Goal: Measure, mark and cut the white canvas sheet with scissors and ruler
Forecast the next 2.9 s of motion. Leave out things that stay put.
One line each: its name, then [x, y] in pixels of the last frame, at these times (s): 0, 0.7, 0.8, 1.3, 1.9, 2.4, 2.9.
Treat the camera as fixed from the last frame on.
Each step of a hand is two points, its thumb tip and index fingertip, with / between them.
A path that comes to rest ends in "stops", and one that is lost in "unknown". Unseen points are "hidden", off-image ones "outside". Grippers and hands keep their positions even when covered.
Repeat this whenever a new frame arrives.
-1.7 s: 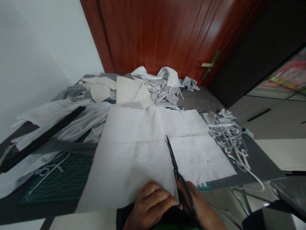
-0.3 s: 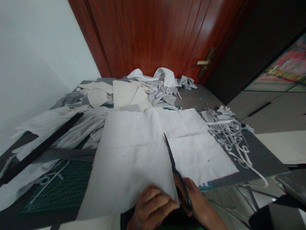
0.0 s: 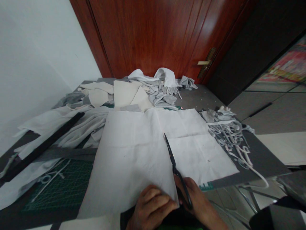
black scissors: [174, 167] [175, 165] [175, 165] [175, 162] [174, 155] [172, 151] [172, 151]
left hand: [170, 208]/[177, 205] [169, 208]/[177, 205] [169, 208]/[177, 206] [168, 208]/[175, 206] [165, 206]/[171, 211] stops
right hand: [171, 195]/[168, 191] [172, 172]/[181, 197] [172, 172]/[181, 195] [176, 168]/[178, 185] [174, 160]/[174, 178] [171, 157]/[171, 173] [171, 157]/[171, 173]

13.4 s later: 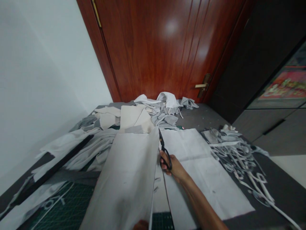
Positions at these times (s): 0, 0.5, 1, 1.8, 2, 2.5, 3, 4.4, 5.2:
black scissors: [163, 148] [191, 146] [197, 139] [153, 119] [155, 119] stops
white canvas piece: hidden hidden [133, 180] [133, 178] [133, 178] [133, 178] [130, 164] [180, 162] [165, 155]
right hand: [158, 149]/[161, 162] [192, 151]/[188, 164] [202, 149]/[209, 159] [158, 125]/[163, 123] [160, 121]/[162, 120] [159, 138]/[164, 142] [152, 115]/[154, 121] [218, 160]/[215, 159] [210, 155]/[206, 153]

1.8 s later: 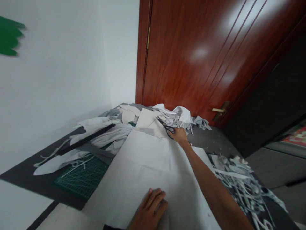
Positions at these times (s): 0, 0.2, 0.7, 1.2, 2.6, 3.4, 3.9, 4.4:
white canvas piece: [138, 172] [138, 172] [138, 172] [140, 156] [181, 173] [170, 161] [143, 168] [140, 167]
left hand: [159, 212]/[167, 205] [164, 211]/[166, 205] [162, 217]/[171, 209] [135, 192]/[144, 181] [152, 158]/[152, 154] [148, 132]/[146, 123] unknown
right hand: [170, 132]/[174, 133] [172, 130]/[174, 129] [168, 144]/[171, 150] [168, 122]/[168, 128] [222, 184]/[218, 183] [214, 174]/[210, 172] [186, 198]/[185, 193] [202, 195]/[198, 199]

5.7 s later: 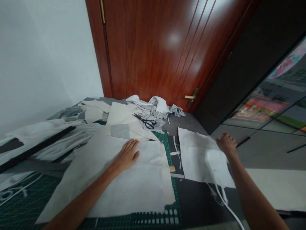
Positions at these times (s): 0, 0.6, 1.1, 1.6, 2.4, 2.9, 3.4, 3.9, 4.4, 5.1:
small marking pin: hidden hidden [169, 132] [168, 132] [158, 141] [159, 141] [159, 141] stops
left hand: [138, 151]/[139, 142] [151, 142]/[151, 143] [154, 143]/[154, 144] [155, 144]/[157, 143] stops

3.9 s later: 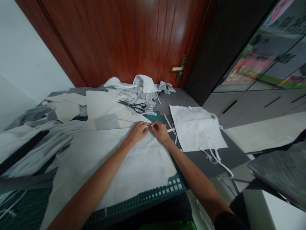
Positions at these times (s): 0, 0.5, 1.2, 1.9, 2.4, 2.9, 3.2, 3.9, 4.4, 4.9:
small marking pin: [151, 125] [152, 125] [150, 127] [151, 127] [151, 127] [150, 129] [151, 130] [151, 132] [151, 133] [151, 135]
right hand: [151, 126]/[151, 127] [152, 125]/[152, 126] [151, 126]/[151, 127] [152, 126]/[153, 127] [152, 127]/[152, 129] [152, 129]/[152, 130] [152, 130]/[152, 131] [153, 131]/[153, 132] [153, 132]/[153, 133] [154, 135]/[154, 135]

